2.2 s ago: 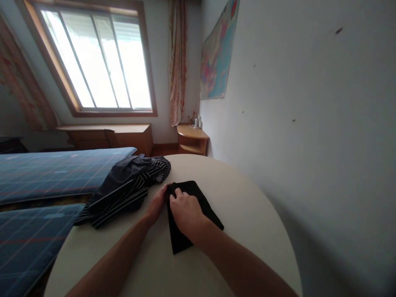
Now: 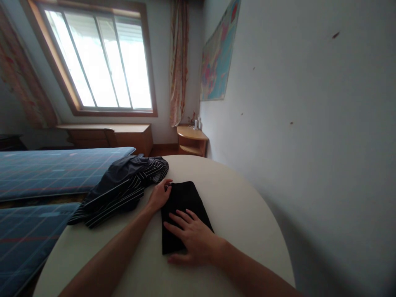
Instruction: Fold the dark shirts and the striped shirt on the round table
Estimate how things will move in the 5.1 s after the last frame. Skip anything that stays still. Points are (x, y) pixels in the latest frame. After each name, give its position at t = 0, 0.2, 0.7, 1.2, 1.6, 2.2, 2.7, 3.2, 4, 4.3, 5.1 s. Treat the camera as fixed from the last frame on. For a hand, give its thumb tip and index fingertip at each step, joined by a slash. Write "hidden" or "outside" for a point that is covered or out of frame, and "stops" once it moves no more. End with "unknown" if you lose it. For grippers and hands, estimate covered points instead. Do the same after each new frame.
folded black shirt: (185, 214) (184, 213) (190, 198) (224, 179) (232, 177) stops
dark navy polo shirt with white trim: (121, 171) (121, 171) (121, 171) (121, 171) (121, 171) (121, 171) (121, 171) (123, 178) (184, 207) (193, 203) (195, 206)
left hand: (170, 186)/(172, 182) (171, 187)/(173, 184) (169, 188)/(171, 183) (175, 196)/(175, 188) (175, 196)/(174, 189) (149, 178)/(146, 170) (139, 174)/(138, 165) (144, 173)/(153, 162) (183, 211)/(191, 187) (178, 217)/(184, 186) (179, 188)/(183, 186)
right hand: (167, 263)/(164, 224) (165, 256)/(162, 222) (171, 232)/(165, 213) (214, 194)/(209, 186) (219, 187)/(221, 178) (222, 190)/(224, 181) (222, 190)/(224, 181) (222, 190)/(224, 181) (205, 186)/(201, 186) (220, 183)/(215, 178) (201, 199)/(197, 193)

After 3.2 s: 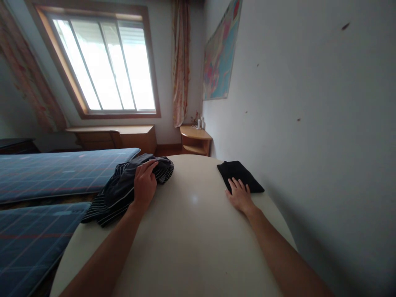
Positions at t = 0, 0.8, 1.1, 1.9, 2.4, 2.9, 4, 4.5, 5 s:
dark navy polo shirt with white trim: (131, 177) (191, 206) (199, 202) (201, 205) (202, 206) (205, 224) (205, 220) stops
left hand: (151, 172)/(159, 162) (190, 209)/(197, 186) (184, 216)/(190, 186) (185, 187)/(189, 185) (194, 205)/(196, 188) (188, 190)/(190, 191) (186, 189)/(184, 177) (186, 188)/(186, 179) (184, 181)/(182, 178)
right hand: (227, 189)/(229, 180) (211, 186)/(207, 185) (225, 182)/(220, 177) (207, 198)/(203, 192) (213, 189)/(210, 185) (215, 188)/(213, 190) (227, 178)/(225, 178) (226, 179)/(224, 177) (224, 180)/(223, 177)

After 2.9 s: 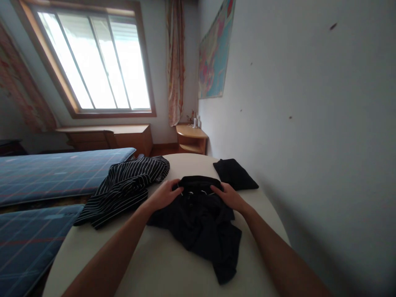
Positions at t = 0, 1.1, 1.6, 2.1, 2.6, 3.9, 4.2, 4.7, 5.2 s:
dark navy polo shirt with white trim: (201, 221) (202, 217) (203, 217) (202, 216) (202, 223) (189, 198) (189, 198) (187, 197) (187, 193)
left hand: (184, 188)/(186, 189) (182, 188)/(180, 176) (182, 187)/(181, 177) (180, 180)/(178, 177) (163, 202)/(169, 195) (172, 192)/(170, 187) (166, 207)/(166, 200) (166, 205)/(170, 197) (153, 197)/(150, 190)
right hand: (211, 186)/(209, 188) (223, 176)/(220, 175) (222, 176)/(219, 174) (219, 178)/(218, 175) (220, 196)/(214, 184) (204, 184)/(206, 173) (209, 192)/(208, 181) (198, 215)/(202, 213) (229, 190)/(228, 188)

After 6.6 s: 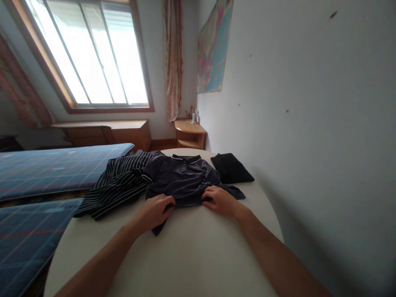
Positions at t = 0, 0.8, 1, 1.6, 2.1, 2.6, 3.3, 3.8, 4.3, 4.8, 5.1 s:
dark navy polo shirt with white trim: (184, 186) (184, 208) (185, 208) (185, 218) (187, 209) (188, 205) (189, 202) (189, 204) (186, 208) stops
left hand: (172, 208)/(174, 207) (181, 228)/(190, 208) (183, 242)/(198, 215) (184, 214)/(191, 202) (178, 204)/(184, 192) (178, 204)/(184, 193) (177, 204)/(185, 192) (176, 199)/(180, 189) (149, 192)/(146, 192) (155, 195)/(155, 184) (146, 185)/(147, 178)
right hand: (204, 204)/(201, 200) (192, 223)/(191, 221) (204, 195)/(200, 188) (210, 191)/(211, 190) (230, 149)/(231, 147) (214, 160)/(216, 163) (209, 154)/(210, 152) (205, 168)/(206, 168) (214, 188)/(219, 192) (229, 178)/(230, 173) (226, 182)/(226, 174)

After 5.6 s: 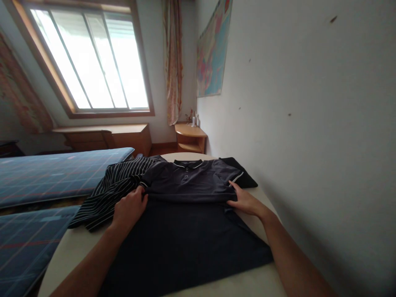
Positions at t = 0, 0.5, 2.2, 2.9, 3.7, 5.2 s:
left hand: (146, 194)/(142, 195) (150, 199)/(148, 199) (148, 191)/(147, 183) (141, 156)/(142, 141) (154, 199)/(152, 196) (175, 211)/(177, 200)
right hand: (227, 200)/(229, 180) (236, 188)/(236, 185) (235, 190)/(237, 190) (237, 188)/(237, 189) (234, 188)/(235, 186) (227, 188)/(224, 180)

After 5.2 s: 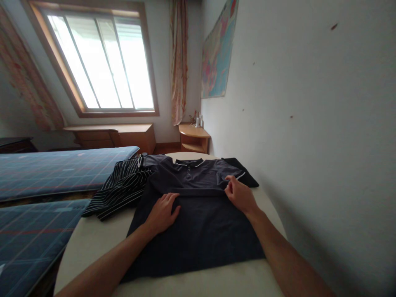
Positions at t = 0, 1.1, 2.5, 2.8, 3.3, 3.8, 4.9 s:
dark navy polo shirt with white trim: (194, 214) (192, 219) (190, 206) (191, 206) (191, 204) (191, 204) (191, 197)
left hand: (179, 206)/(181, 196) (176, 232)/(182, 213) (196, 187)/(196, 178) (196, 187)/(195, 178) (197, 189)/(197, 179) (199, 191)/(200, 181) (196, 188)/(197, 178)
right hand: (228, 187)/(226, 179) (205, 253)/(199, 221) (224, 166)/(225, 166) (236, 170)/(240, 170) (237, 157)/(239, 154) (239, 162)/(235, 160) (195, 167)/(199, 163)

